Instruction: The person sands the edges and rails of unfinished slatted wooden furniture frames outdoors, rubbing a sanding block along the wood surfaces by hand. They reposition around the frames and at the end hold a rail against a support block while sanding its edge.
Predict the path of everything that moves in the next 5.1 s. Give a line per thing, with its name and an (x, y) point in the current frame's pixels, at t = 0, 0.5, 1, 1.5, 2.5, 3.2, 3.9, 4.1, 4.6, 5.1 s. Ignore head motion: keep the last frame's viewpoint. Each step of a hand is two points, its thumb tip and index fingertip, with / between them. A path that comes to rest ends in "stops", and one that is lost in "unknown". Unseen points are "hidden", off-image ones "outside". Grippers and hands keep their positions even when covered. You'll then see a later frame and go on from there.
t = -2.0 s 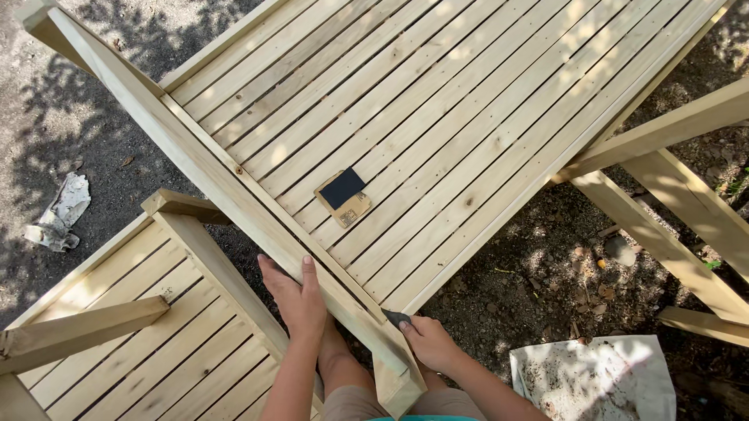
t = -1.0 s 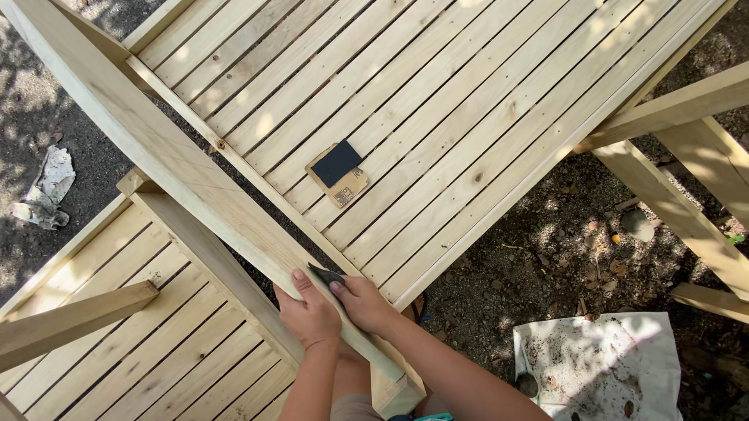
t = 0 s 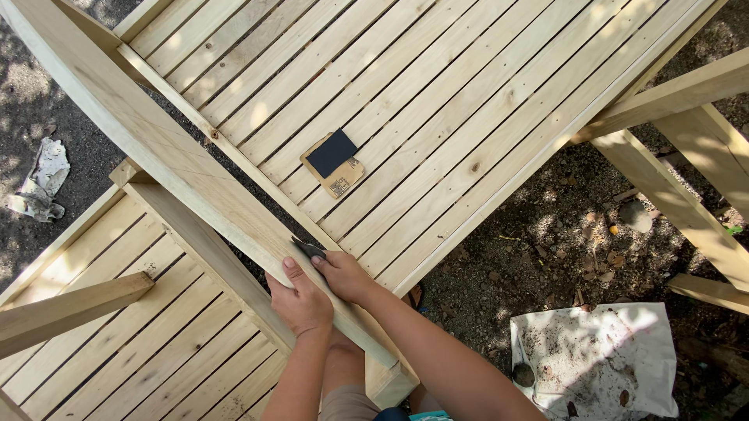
folded dark gray sandpaper: (309, 249) (300, 249) (295, 251) (325, 283) (324, 287) (405, 352) (362, 298) (374, 316) (377, 325) (332, 287)
left hand: (286, 256)/(282, 257) (286, 256)/(281, 256) (277, 263)/(278, 252) (269, 264)/(271, 245) (264, 267)/(268, 244) (270, 265)/(272, 242) (266, 265)/(271, 242) (266, 267)/(269, 242) (267, 265)/(272, 243) (263, 249)/(244, 234)
right hand: (314, 256)/(314, 268) (307, 258)/(299, 262) (308, 263)/(297, 261) (340, 299)/(327, 288) (338, 302)/(326, 283) (409, 358)/(393, 342) (364, 305)/(362, 312) (383, 326)/(372, 314) (383, 332)/(373, 331) (340, 295)/(327, 280)

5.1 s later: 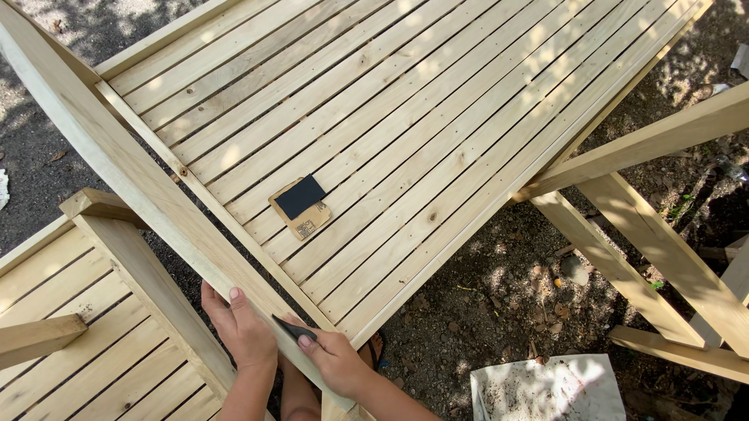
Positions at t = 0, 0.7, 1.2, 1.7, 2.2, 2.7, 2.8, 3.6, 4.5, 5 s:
folded dark gray sandpaper: (294, 331) (316, 336) (235, 276) (217, 254) (289, 324) (328, 356) (288, 311) (283, 301) (294, 324) (325, 366)
left hand: (229, 288)/(210, 273) (210, 259)/(196, 245) (200, 271)/(191, 259) (196, 281)/(182, 275) (199, 283)/(181, 284) (201, 281)/(184, 277) (200, 281)/(183, 279) (205, 277)/(192, 268) (198, 276)/(185, 268) (197, 274)/(185, 265)
right hand: (302, 340)/(290, 325) (318, 341)/(303, 328) (246, 285)/(237, 278) (224, 263)/(214, 250) (294, 326)/(285, 328) (328, 353)/(322, 366) (292, 314)/(293, 332) (288, 308)/(296, 328) (300, 330)/(293, 319) (331, 371)/(317, 360)

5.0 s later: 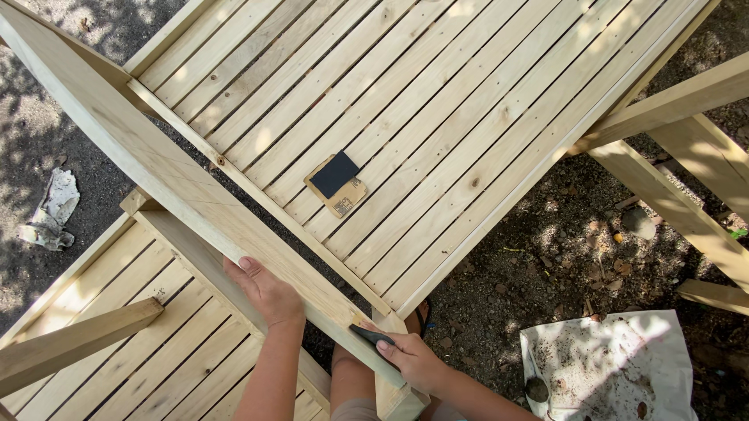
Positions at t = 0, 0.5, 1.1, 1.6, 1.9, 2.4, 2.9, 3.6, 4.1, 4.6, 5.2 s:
folded dark gray sandpaper: (371, 337) (361, 315) (253, 183) (289, 244) (264, 210) (268, 218) (275, 238) (213, 198) (238, 222) (275, 256) (279, 255)
left hand: (238, 261)/(228, 251) (256, 258)/(253, 238) (240, 167)/(246, 126) (289, 249)/(265, 254) (263, 220)/(247, 222) (267, 220)/(241, 231) (265, 240)/(243, 246) (215, 191)/(197, 191) (236, 225)/(225, 221) (271, 258)/(259, 254) (280, 255)/(268, 247)
right hand: (377, 342)/(363, 331) (367, 323)/(350, 310) (275, 182)/(270, 200) (334, 243)/(333, 250) (350, 255)/(348, 254) (340, 250)/(343, 235) (329, 249)/(335, 233) (337, 271)/(334, 264) (335, 276)/(333, 265) (332, 282)/(332, 263) (335, 293)/(336, 263)

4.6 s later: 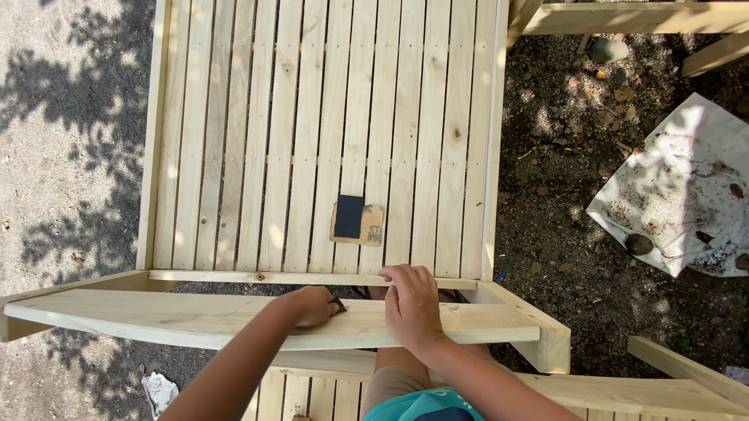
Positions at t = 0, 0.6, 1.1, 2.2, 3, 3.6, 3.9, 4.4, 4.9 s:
folded dark gray sandpaper: (337, 304) (339, 301) hidden hidden (368, 295) (342, 310) (289, 308) (208, 304) (228, 294)
left hand: (335, 308)/(324, 313) (340, 302)/(326, 302) (391, 308)/(390, 307) (388, 311)/(386, 302) (366, 301)/(354, 304) (333, 312)/(324, 323) (288, 308)/(277, 315) (198, 303)/(191, 316) (219, 297)/(212, 309)
right hand: (394, 288)/(382, 274) (403, 294)/(385, 272) (403, 291)/(387, 268) (401, 286)/(384, 260) (407, 295)/(389, 269) (399, 289)/(381, 265) (396, 288)/(377, 263) (393, 281)/(376, 258) (397, 274)/(378, 255)

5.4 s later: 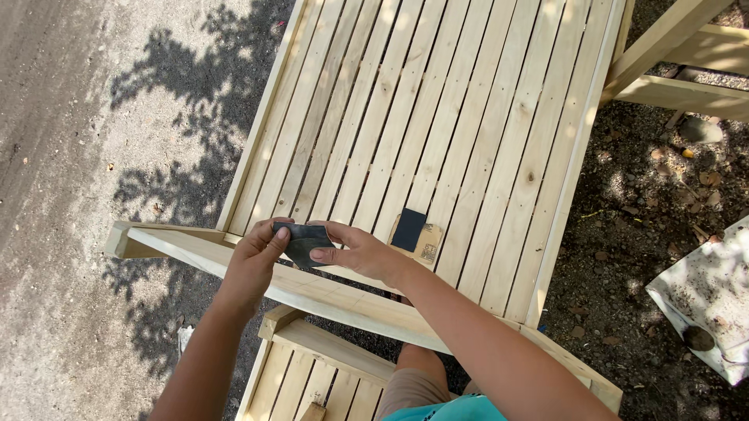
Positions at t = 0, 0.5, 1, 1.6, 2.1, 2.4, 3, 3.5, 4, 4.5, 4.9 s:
folded dark gray sandpaper: (304, 243) (346, 293) (287, 279) (307, 287) (301, 281) (275, 271) (300, 285) (309, 292) (354, 300) (355, 301) (259, 268)
left hand: (284, 232)/(296, 229) (221, 256)/(221, 262) (221, 277)/(217, 272) (224, 279)/(220, 273) (225, 279)/(222, 273) (222, 279)/(218, 273) (221, 281)/(218, 274) (220, 283)/(218, 277) (215, 286)/(212, 280) stops
right hand: (317, 253)/(316, 241) (348, 305)/(376, 321) (289, 292)/(318, 308) (317, 301)/(334, 319) (306, 295)/(325, 318) (290, 287)/(298, 293) (294, 289)/(292, 288) (311, 302)/(325, 321) (353, 307)/(365, 325) (356, 309)/(353, 323) (264, 280)/(287, 297)

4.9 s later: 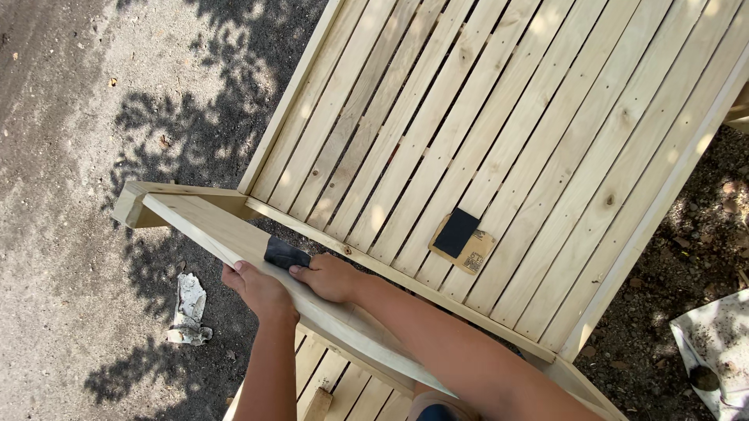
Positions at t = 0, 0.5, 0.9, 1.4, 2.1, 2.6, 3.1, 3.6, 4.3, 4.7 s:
folded dark gray sandpaper: (287, 254) (280, 245) (401, 295) (379, 276) (325, 244) (362, 263) (441, 308) (331, 264) (316, 271) (417, 317)
left hand: (236, 266)/(231, 257) (237, 263)/(232, 254) (245, 263)/(239, 254) (251, 259)/(240, 252) (250, 258)/(241, 249) (254, 256)/(241, 249) (244, 258)/(232, 250) stops
right hand: (292, 270)/(314, 290) (276, 258)/(297, 278) (396, 303)/(400, 316) (369, 282)/(376, 298) (318, 250)/(337, 261) (355, 268)/(370, 281) (441, 317)/(460, 333) (329, 276)/(346, 291) (324, 285)/(343, 304) (420, 328)/(433, 348)

